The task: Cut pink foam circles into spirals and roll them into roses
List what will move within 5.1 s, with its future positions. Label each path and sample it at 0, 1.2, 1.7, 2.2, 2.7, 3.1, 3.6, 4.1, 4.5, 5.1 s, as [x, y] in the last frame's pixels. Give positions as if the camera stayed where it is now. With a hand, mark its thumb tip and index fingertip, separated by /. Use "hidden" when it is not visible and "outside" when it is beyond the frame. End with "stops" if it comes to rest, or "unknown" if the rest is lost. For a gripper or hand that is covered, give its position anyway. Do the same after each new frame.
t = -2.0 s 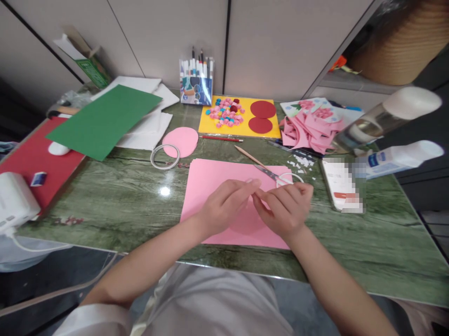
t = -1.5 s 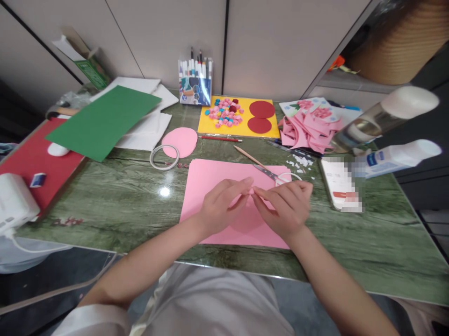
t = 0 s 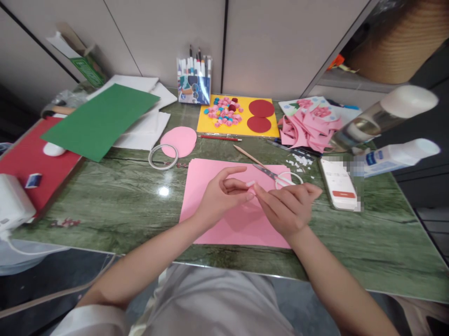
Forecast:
left hand: [254, 197]/[246, 171] [253, 197]/[246, 175] [248, 190]/[246, 181] [250, 190]/[245, 184] [250, 190]/[246, 184] stops

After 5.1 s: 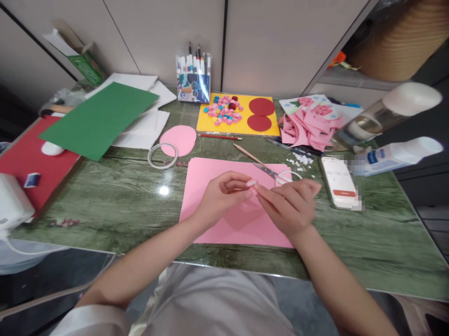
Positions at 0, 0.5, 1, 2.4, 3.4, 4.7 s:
small pink foam spiral rose: [252, 187] [253, 189] [252, 193] [250, 197] [250, 195] [249, 191]
left hand: [253, 195]/[249, 182] [252, 197]/[248, 182] [253, 197]/[248, 176] [255, 206]/[253, 189] [251, 202]/[252, 190] [251, 196]/[252, 192]

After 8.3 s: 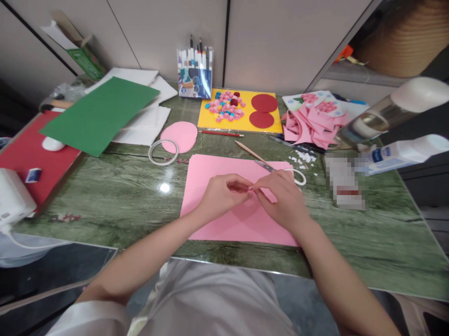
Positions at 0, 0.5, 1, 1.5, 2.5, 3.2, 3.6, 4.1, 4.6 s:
left hand: [253, 195]/[253, 189] [251, 193]/[252, 187] [250, 193]/[252, 187] [250, 192]/[252, 187] [246, 194]/[251, 191] stops

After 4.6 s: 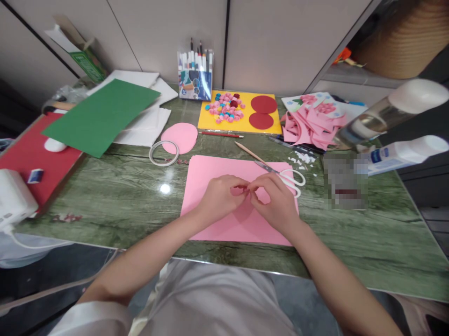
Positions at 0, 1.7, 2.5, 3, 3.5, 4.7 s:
left hand: [244, 192]/[251, 190] [250, 192]/[249, 179] [253, 192]/[253, 185] [257, 195]/[255, 187] [251, 186]/[256, 183] [246, 189]/[252, 190]
right hand: [258, 191]/[250, 191] [315, 162]/[317, 153] [258, 196]/[260, 204] [261, 197]/[262, 206] [263, 197]/[263, 204] [258, 194]/[259, 199]

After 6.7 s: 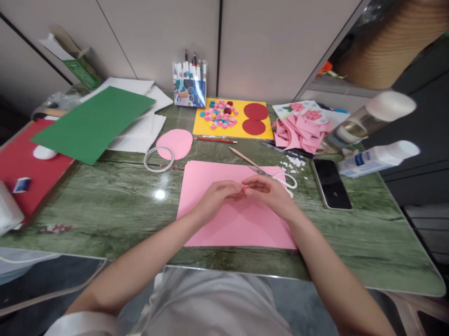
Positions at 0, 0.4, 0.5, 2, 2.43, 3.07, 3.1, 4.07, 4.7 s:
right hand: [246, 191]/[244, 184] [246, 189]/[242, 184] [245, 190]/[241, 185] [243, 191]/[236, 185] [243, 190]/[238, 186] [249, 182]/[239, 184] [249, 183]/[240, 184] [243, 191]/[239, 186] [242, 196]/[240, 186]

